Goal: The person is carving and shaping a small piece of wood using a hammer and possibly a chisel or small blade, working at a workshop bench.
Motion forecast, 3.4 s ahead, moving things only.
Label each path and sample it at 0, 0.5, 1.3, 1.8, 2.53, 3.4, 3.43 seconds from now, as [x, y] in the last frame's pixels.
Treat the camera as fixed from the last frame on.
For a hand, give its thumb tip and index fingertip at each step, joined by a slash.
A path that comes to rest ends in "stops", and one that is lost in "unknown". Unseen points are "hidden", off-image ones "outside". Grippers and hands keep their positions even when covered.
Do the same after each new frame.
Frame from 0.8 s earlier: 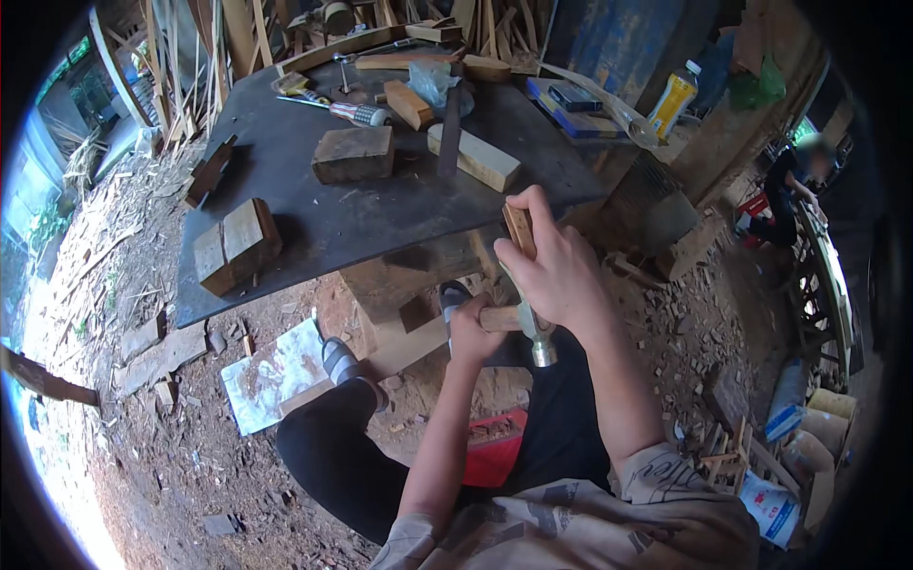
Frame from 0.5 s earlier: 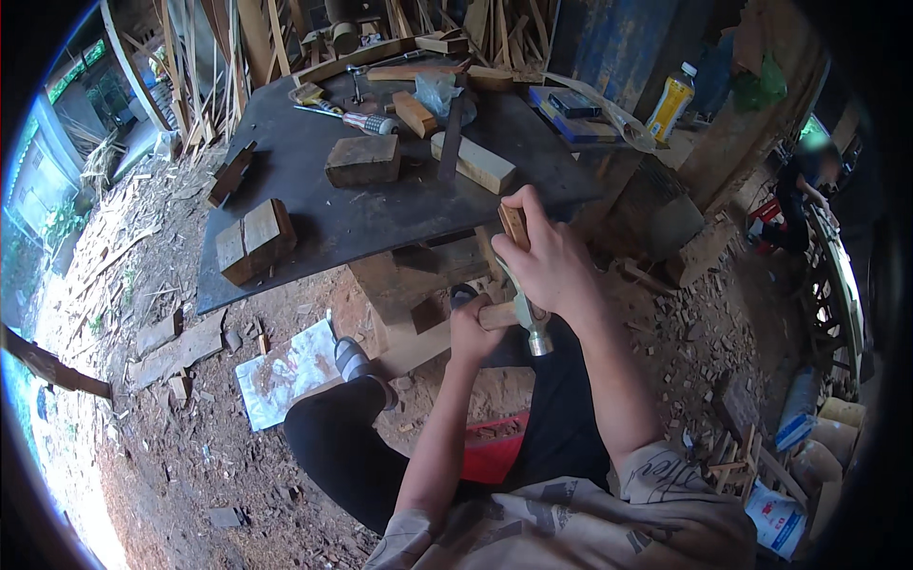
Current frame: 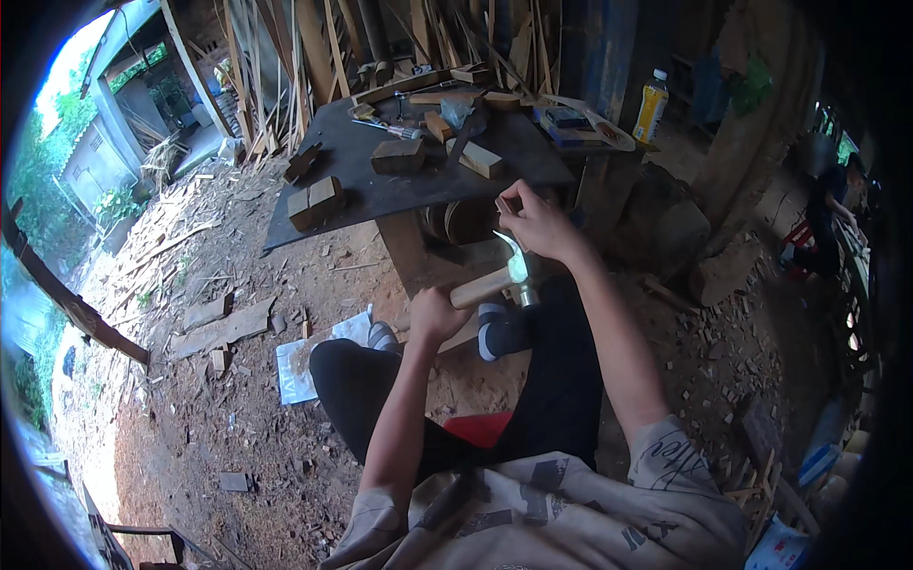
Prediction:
claw hammer with wooden handle: [478, 291] [451, 351] [451, 398] [436, 394] [282, 250] [350, 200] [349, 201]
small flat piece of wood: [505, 205] [510, 246] [496, 329] [472, 352] [332, 174] [307, 27] [307, 27]
left hand: [479, 302]/[465, 291] [424, 364]/[404, 353] [437, 409]/[421, 401] [427, 404]/[411, 402] [276, 254]/[261, 261] [323, 213]/[333, 204] [323, 213]/[331, 204]
right hand: [507, 217]/[516, 203] [513, 267]/[512, 253] [488, 317]/[490, 325] [466, 334]/[466, 340] [328, 172]/[332, 167] [308, 52]/[305, 49] [301, 32]/[296, 29]

